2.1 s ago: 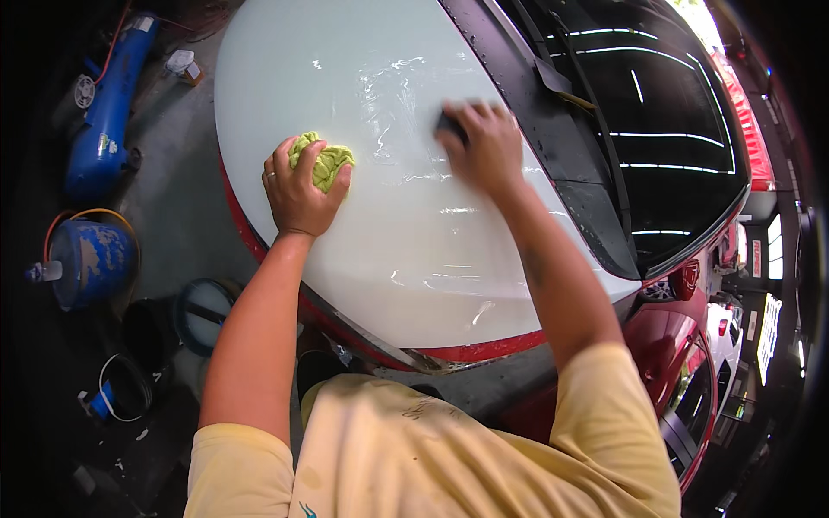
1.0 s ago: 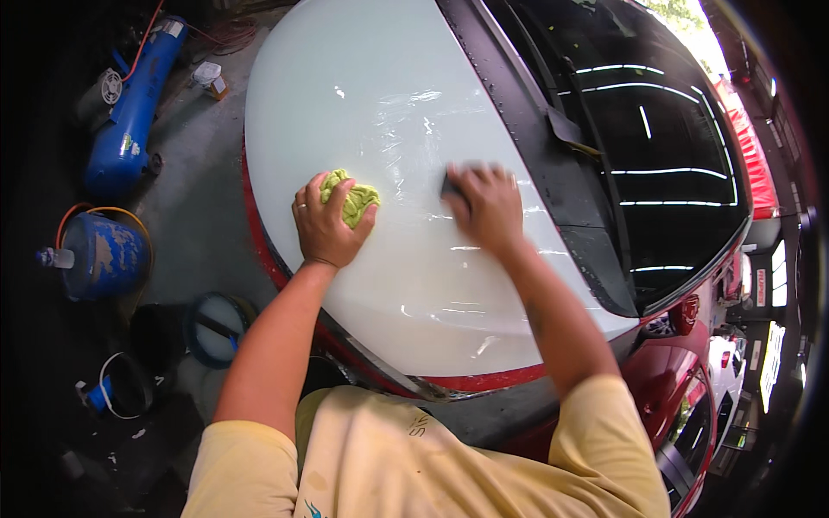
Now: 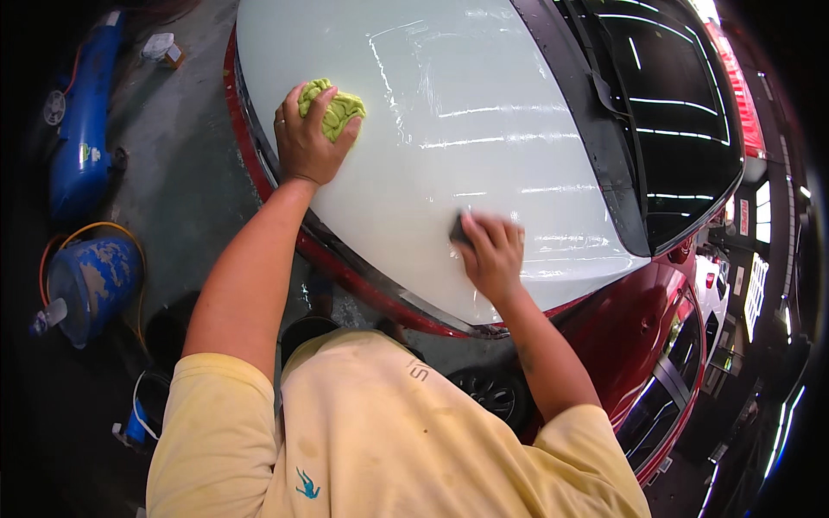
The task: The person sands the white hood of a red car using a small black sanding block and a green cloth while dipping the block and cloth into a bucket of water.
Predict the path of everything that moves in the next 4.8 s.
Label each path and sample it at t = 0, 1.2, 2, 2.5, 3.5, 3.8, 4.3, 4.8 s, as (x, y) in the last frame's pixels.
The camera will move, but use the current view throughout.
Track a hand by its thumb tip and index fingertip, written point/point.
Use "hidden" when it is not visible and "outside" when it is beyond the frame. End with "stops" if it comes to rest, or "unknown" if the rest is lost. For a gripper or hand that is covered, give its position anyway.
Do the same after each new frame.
green cloth: (332, 109) (335, 110) (315, 110) (314, 111) (311, 103) (313, 108) (305, 109) (294, 107)
small black sanding block: (462, 231) (460, 222) (418, 191) (491, 252) (380, 47) (417, 228) (461, 225) (413, 119)
left hand: (358, 121)/(336, 91) (360, 122)/(340, 94) (337, 105)/(311, 92) (335, 105)/(308, 91) (327, 98)/(308, 86) (327, 99)/(312, 90) (337, 109)/(306, 95) (322, 111)/(292, 91)
right hand: (458, 240)/(462, 216) (458, 232)/(462, 207) (432, 198)/(412, 175) (491, 254)/(490, 232) (379, 58)/(384, 38) (427, 236)/(408, 216) (462, 239)/(460, 214) (410, 136)/(412, 105)

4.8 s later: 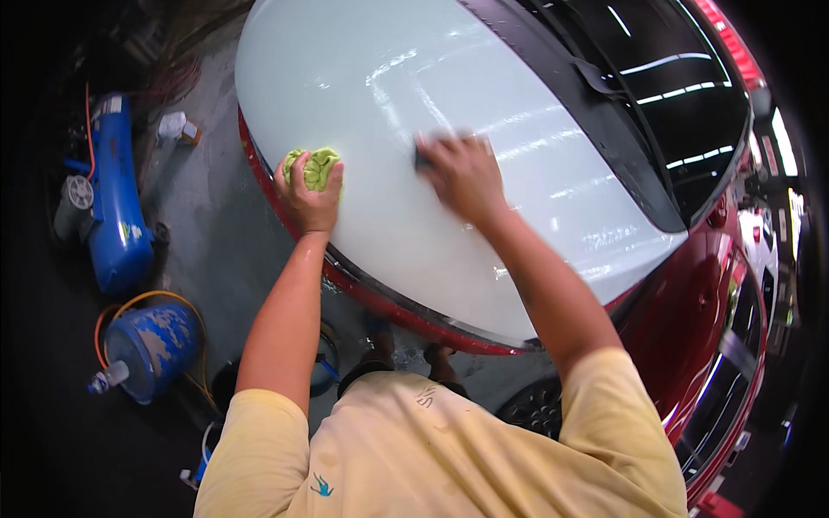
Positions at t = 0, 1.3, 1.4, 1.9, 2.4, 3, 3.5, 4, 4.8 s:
green cloth: (313, 168) (344, 21) (341, 13) (551, 165) (464, 48) (430, 14) (422, 10) stops
small black sanding block: (424, 157) (422, 436) (390, 455) (442, 398) (581, 216) (429, 55) (534, 124) (541, 130) (511, 80)
left hand: (340, 166)/(308, 154) (353, 31)/(353, 15) (364, 22)/(362, 5) (553, 193)/(565, 186) (471, 62)/(468, 50) (434, 27)/(442, 12) (421, 23)/(430, 8) stops
right hand: (425, 172)/(419, 144) (415, 430)/(432, 434) (385, 450)/(400, 456) (440, 384)/(449, 390) (578, 217)/(596, 226) (429, 63)/(449, 57) (536, 125)/(547, 134) (542, 128)/(546, 136) (506, 79)/(517, 80)

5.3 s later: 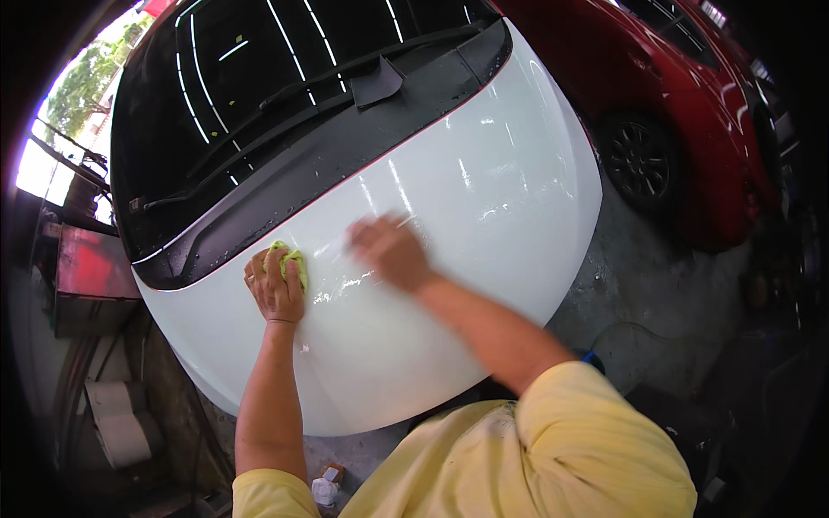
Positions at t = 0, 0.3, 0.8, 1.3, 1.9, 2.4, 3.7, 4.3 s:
green cloth: (289, 262) (289, 262) (290, 257) (293, 250) (290, 249) (291, 247) (274, 252) (274, 251)
small black sanding block: (356, 238) (447, 163) (499, 159) (531, 180) (501, 222) (552, 230) (485, 329) (524, 240)
left hand: (291, 262)/(285, 252) (292, 260)/(285, 251) (293, 255)/(285, 245) (296, 245)/(286, 238) (296, 246)/(283, 239) (299, 243)/(285, 236) (285, 248)/(269, 241) (285, 246)/(269, 238)
right hand: (361, 246)/(354, 237) (446, 166)/(452, 163) (494, 162)/(501, 159) (513, 185)/(520, 180) (497, 229)/(505, 225) (549, 226)/(560, 221) (476, 335)/(492, 325) (516, 246)/(526, 233)

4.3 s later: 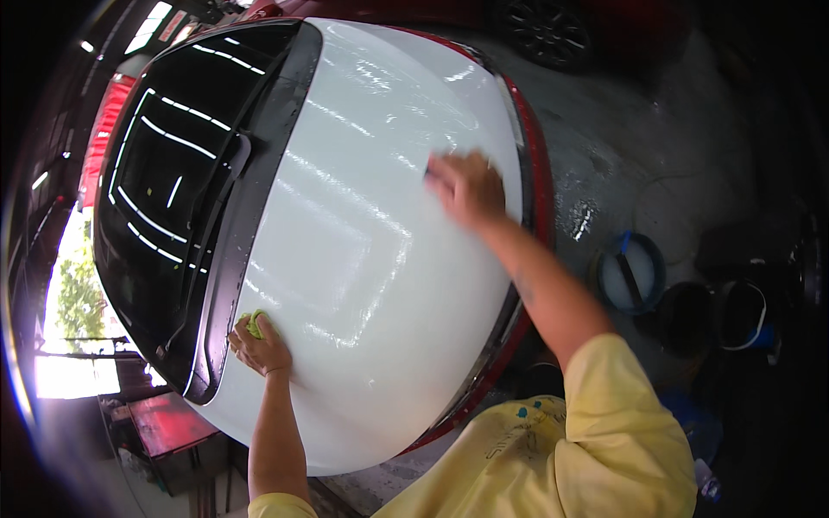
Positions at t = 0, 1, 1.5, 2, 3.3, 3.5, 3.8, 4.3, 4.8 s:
green cloth: (255, 324) (287, 256) (289, 254) (288, 255) (285, 259) (289, 252) (268, 301) (256, 338) (258, 340)
small black sanding block: (433, 171) (341, 58) (333, 95) (323, 94) (321, 171) (330, 88) (335, 88) (312, 121) (313, 129)
left hand: (259, 315)/(247, 317) (300, 257)/(291, 244) (304, 254)/(290, 239) (303, 255)/(287, 241) (302, 260)/(287, 246) (304, 252)/(289, 239) (278, 299)/(268, 293) (265, 333)/(252, 329) (267, 336)/(253, 330)
right hand: (430, 182)/(430, 164) (334, 63)/(340, 51) (332, 100)/(327, 88) (323, 99)/(322, 90) (324, 175)/(312, 167) (324, 92)/(328, 83) (329, 93)/(330, 83) (306, 130)/(308, 116) (310, 135)/(311, 122)

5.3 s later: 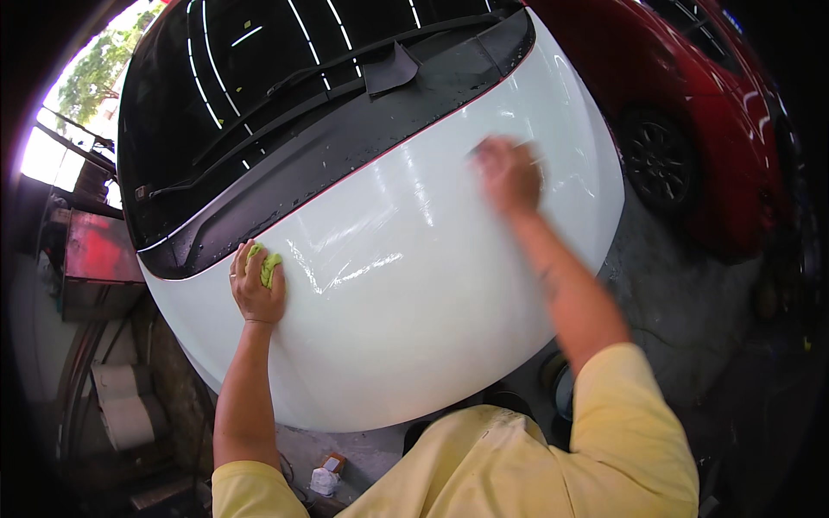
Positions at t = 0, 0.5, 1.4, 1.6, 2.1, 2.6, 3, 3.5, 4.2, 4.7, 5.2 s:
green cloth: (264, 264) (262, 266) (266, 261) (277, 253) (275, 252) (270, 254) (265, 257) (265, 253) (255, 253) (262, 273) (262, 273)
small black sanding block: (479, 155) (471, 172) (342, 344) (547, 192) (554, 219) (525, 225) (384, 359) (387, 375) (544, 279) (505, 310) (583, 249)
left hand: (274, 265)/(264, 251) (271, 264)/(259, 251) (282, 258)/(270, 244) (293, 250)/(283, 235) (288, 249)/(277, 236) (285, 250)/(275, 238) (279, 252)/(269, 240) (277, 248)/(268, 236) (266, 248)/(261, 237) (447, 312)/(459, 271) (504, 307)/(530, 278)
right hand: (477, 157)/(482, 147) (467, 176)/(470, 166) (347, 347)/(343, 339) (524, 192)/(534, 190) (546, 215)/(556, 211) (517, 233)/(529, 224) (387, 365)/(385, 355) (382, 380)/(380, 370) (536, 286)/(549, 276) (497, 319)/(509, 307) (575, 244)/(590, 235)

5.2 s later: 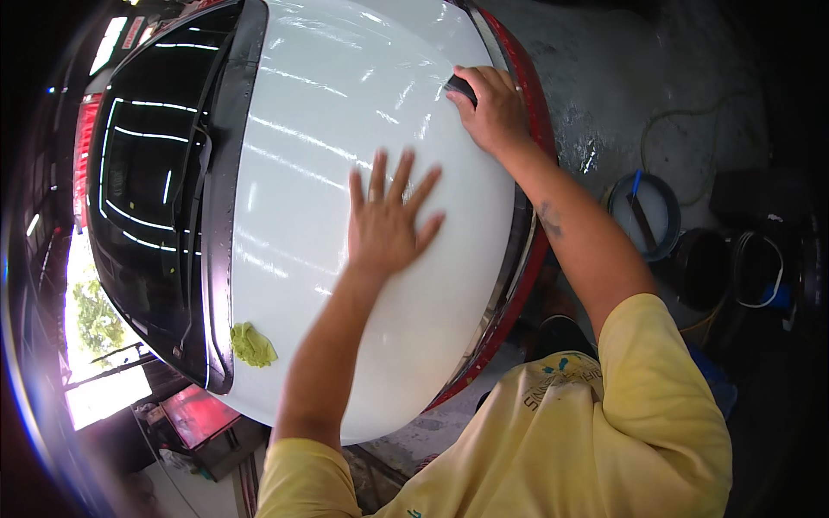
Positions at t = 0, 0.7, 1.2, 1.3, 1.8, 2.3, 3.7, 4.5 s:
small black sanding block: (460, 91) (330, 83) (341, 157) (312, 99) (282, 80) (278, 23) (251, 181) (260, 142)
left hand: (435, 214)/(433, 166) (323, 180)/(288, 153) (308, 177)/(282, 156) (306, 174)/(274, 156) (310, 182)/(283, 164) (287, 300)/(260, 309) (303, 298)/(264, 285) (284, 348)/(255, 335)
right hand: (446, 95)/(451, 72) (325, 92)/(318, 73) (345, 164)/(326, 153) (319, 104)/(306, 100) (287, 82)/(285, 78) (275, 25)/(280, 15) (256, 186)/(254, 173) (256, 149)/(253, 133)

